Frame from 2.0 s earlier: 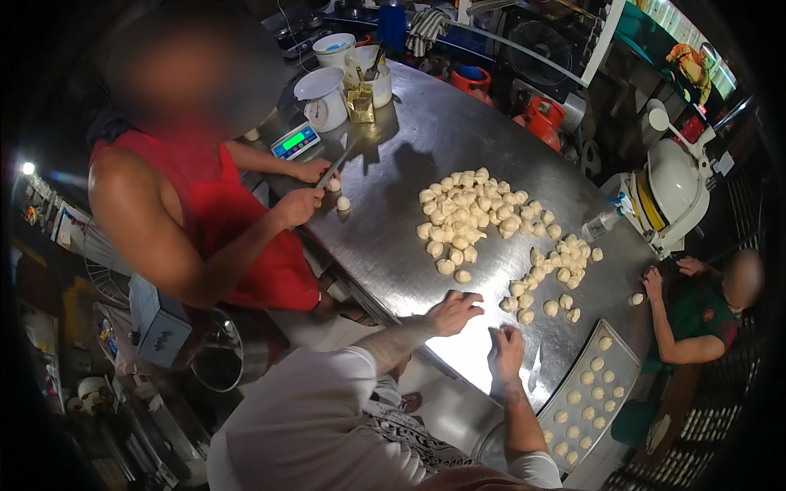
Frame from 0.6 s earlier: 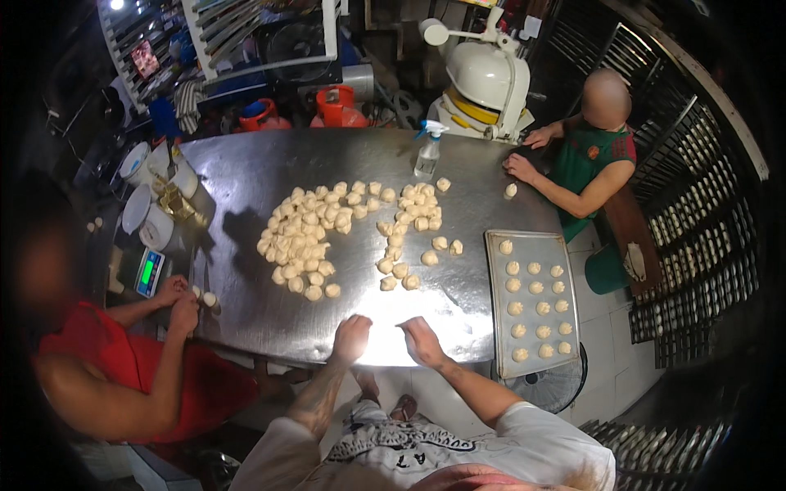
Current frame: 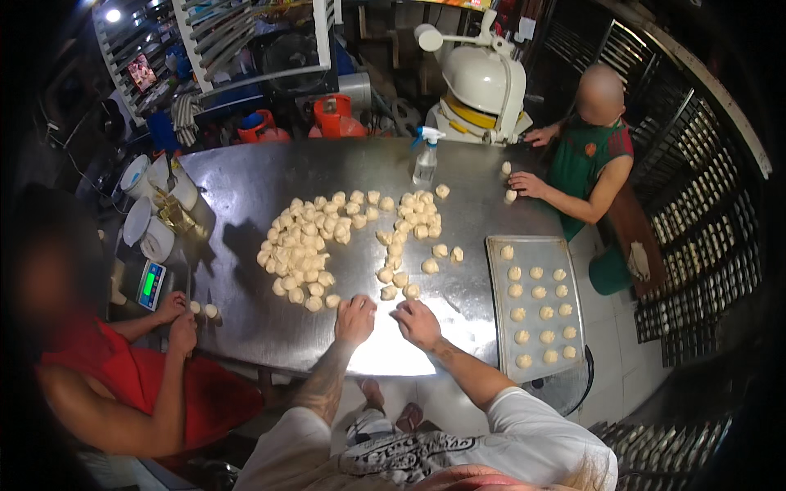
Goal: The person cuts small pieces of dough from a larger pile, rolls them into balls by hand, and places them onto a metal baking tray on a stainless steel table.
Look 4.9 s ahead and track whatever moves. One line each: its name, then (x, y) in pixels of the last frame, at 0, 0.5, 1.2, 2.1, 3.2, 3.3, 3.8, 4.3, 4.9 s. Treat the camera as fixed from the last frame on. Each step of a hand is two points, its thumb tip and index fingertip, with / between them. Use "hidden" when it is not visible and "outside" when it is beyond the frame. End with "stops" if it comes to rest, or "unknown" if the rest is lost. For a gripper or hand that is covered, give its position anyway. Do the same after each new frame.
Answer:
small knife: (454, 309) (454, 309) hidden (450, 302) (419, 334) (429, 356) (392, 355) (316, 342) (345, 364)
dough ball: hidden hidden hidden (413, 329) (409, 333) (407, 332) (543, 349) stops
dough ball: hidden hidden hidden (356, 335) (351, 330) (351, 330) (340, 331) (324, 342) (330, 340)
left hand: (370, 312)/(373, 308) (369, 321)/(372, 320) (370, 321)/(375, 314) (363, 331)/(362, 320) (411, 343)/(404, 331) (409, 340)/(402, 328) (369, 350)/(348, 325) (329, 353)/(318, 333) (335, 353)/(324, 338)
right hand: (402, 319)/(394, 313) (393, 330)/(386, 323) (397, 321)/(395, 314) (448, 313)/(461, 303) (427, 349)/(418, 334) (436, 362)/(427, 349) (411, 370)/(401, 353) (334, 357)/(327, 341) (366, 373)/(356, 358)

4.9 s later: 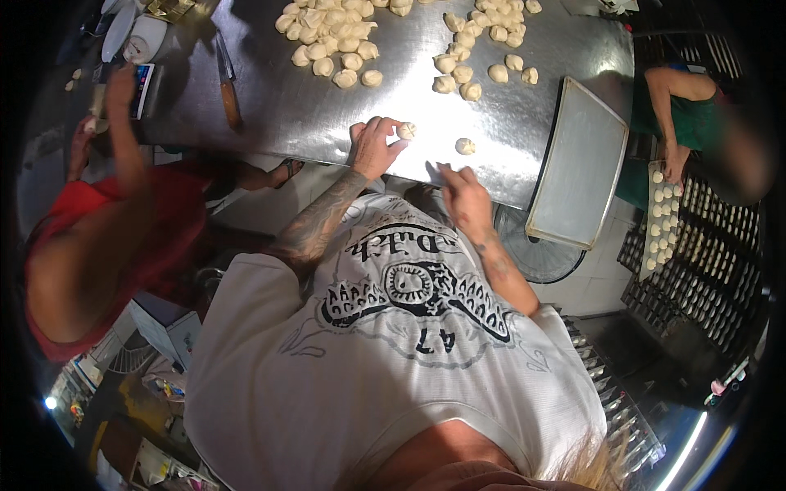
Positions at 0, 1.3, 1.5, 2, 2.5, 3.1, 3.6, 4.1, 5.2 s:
small knife: (434, 171) hidden hidden (568, 134) stops
dough ball: (407, 130) (604, 239) stops
left hand: (406, 148)/(397, 124) (583, 215)/(578, 212) (527, 139)/(541, 146) (468, 19)/(467, 7) (461, 131)/(459, 110) (448, 146)/(455, 134) (450, 136)/(458, 124) (470, 117)/(480, 109) (447, 134)/(454, 129)
right hand: (449, 186)/(442, 163) (588, 245)/(597, 223) (541, 181)/(546, 151) (515, 21)/(525, 22) (510, 158)/(517, 141) (510, 176)/(508, 166) (516, 165)/(509, 155) (509, 145)/(505, 136) (522, 170)/(516, 162)

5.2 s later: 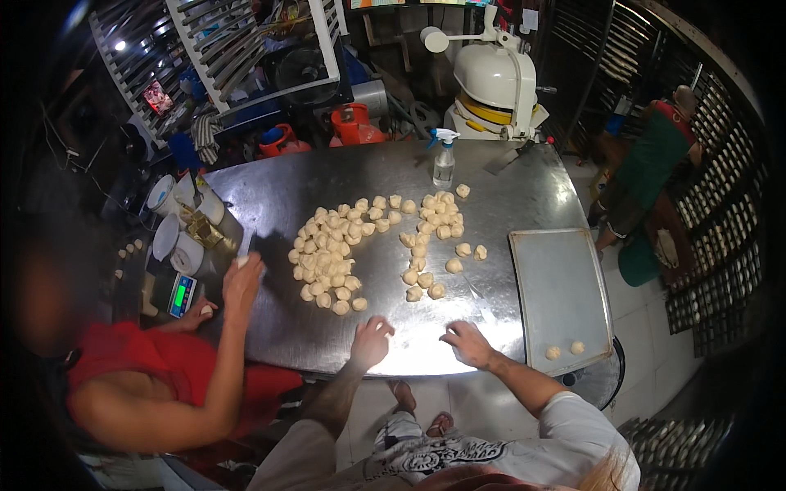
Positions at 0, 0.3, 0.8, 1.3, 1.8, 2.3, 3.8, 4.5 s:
small knife: (474, 295) (474, 295) (474, 295) (474, 295) (474, 295) (474, 295) (455, 341) (427, 347)
left hand: (384, 337)/(388, 332) (381, 348)/(386, 343) (388, 332)/(391, 327) (401, 325)/(405, 322) (397, 351)/(401, 347) (394, 330)/(400, 325) (447, 351)/(443, 334) (396, 349)/(373, 330)
right hand: (452, 341)/(443, 337) (449, 349)/(443, 344) (445, 337)/(438, 333) (433, 325)/(429, 319) (441, 347)/(437, 340) (452, 329)/(447, 321) (466, 356)/(457, 341) (442, 356)/(432, 340)

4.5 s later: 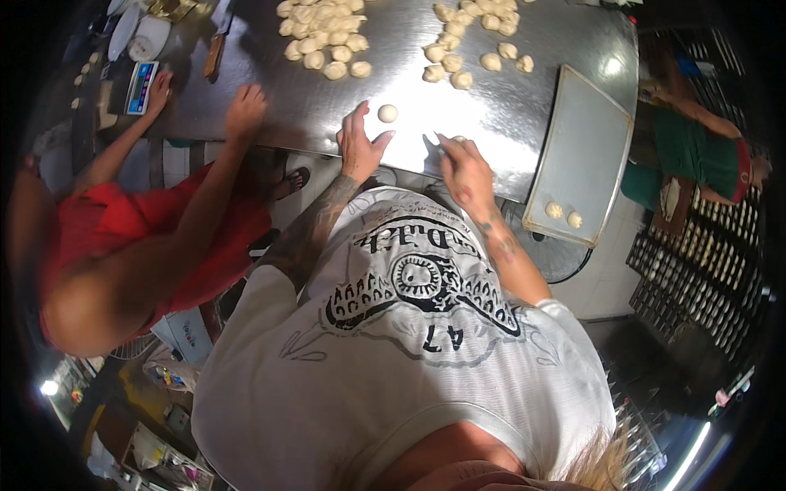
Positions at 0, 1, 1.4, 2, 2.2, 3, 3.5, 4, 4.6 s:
small knife: (432, 142) (411, 147) (481, 131) (489, 102) stops
dough ball: (458, 140) (458, 140) (458, 140) (591, 226) stops
dough ball: (388, 113) (396, 124) (393, 122) (555, 184) stops
left hand: (392, 133)/(370, 105) (398, 141)/(388, 119) (393, 132)/(389, 115) (549, 189)/(551, 171) (542, 193)/(555, 168) (349, 60)/(336, 46) outside (370, 111)/(362, 99) (388, 135)/(394, 130)
right hand: (446, 159)/(440, 137) (426, 164)/(414, 143) (473, 142)/(485, 122) (585, 223)/(595, 222) (584, 228)/(597, 228) (373, 47)/(364, 35) (386, 72)/(386, 50) (432, 23)/(446, 18) (432, 153)/(425, 144)

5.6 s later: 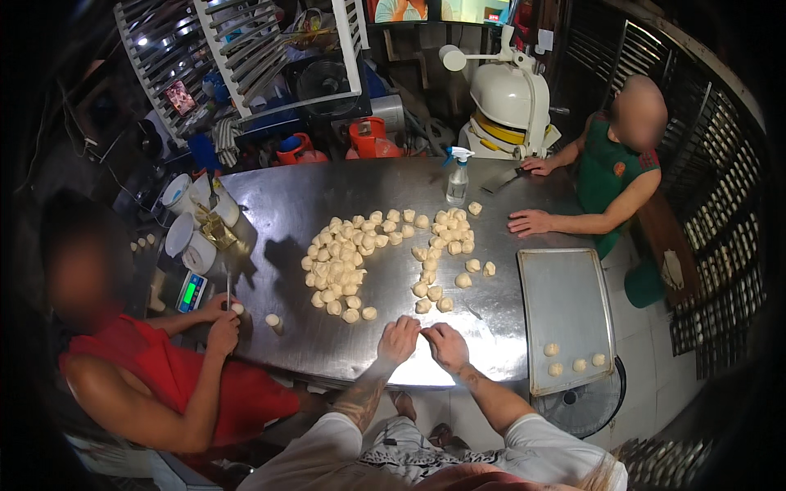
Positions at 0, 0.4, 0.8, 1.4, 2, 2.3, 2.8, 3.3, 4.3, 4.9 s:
small knife: (470, 314) (470, 314) (470, 314) (470, 314) (470, 314) (470, 314) (470, 314) (473, 318) (478, 325) (471, 367)
left hand: (410, 337)/(413, 327) (415, 334)/(419, 327) (411, 331)/(416, 327) (397, 348)/(403, 344) (411, 340)/(416, 337) (409, 331)/(413, 327) (402, 355)/(406, 352) (402, 352)/(403, 349) (444, 351)/(442, 333) (450, 356)/(446, 341)
right hand: (431, 342)/(424, 334) (431, 347)/(423, 337) (433, 346)/(426, 340) (458, 360)/(448, 357) (434, 347)/(431, 343) (438, 343)/(430, 338) (442, 354)/(437, 349) (452, 350)/(448, 344) (481, 338)/(491, 336) (475, 374)/(467, 359)

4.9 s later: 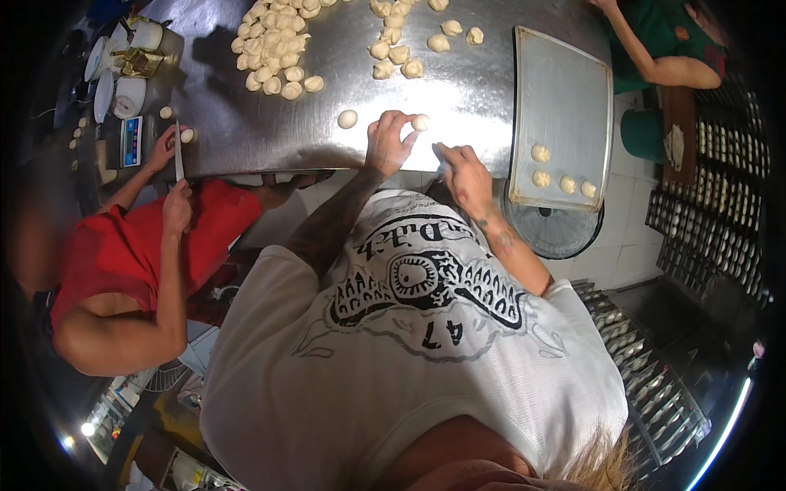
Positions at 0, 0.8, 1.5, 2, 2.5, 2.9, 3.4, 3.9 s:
small knife: (440, 153) (449, 163) (362, 122) (352, 124) (459, 98) (452, 82) stops
dough ball: (420, 123) (422, 127) (425, 127) (425, 127) (425, 127) (511, 158) (591, 169) (591, 169)
dough ball: (348, 119) (348, 119) (357, 119) (354, 129) (351, 125) (455, 141) (568, 161) (568, 161)
left hand: (417, 134)/(413, 116) (423, 149)/(414, 122) (365, 132)/(353, 113) (365, 137)/(357, 121) (359, 135)/(351, 118) (451, 150)/(442, 123) (556, 167)/(559, 145) (348, 76)/(374, 72)
right hand: (445, 160)/(437, 141) (457, 172)/(449, 154) (380, 142)/(373, 122) (370, 138)/(361, 118) (452, 125)/(453, 106) (490, 158)/(497, 141) (596, 170)/(606, 166) (380, 95)/(378, 73)

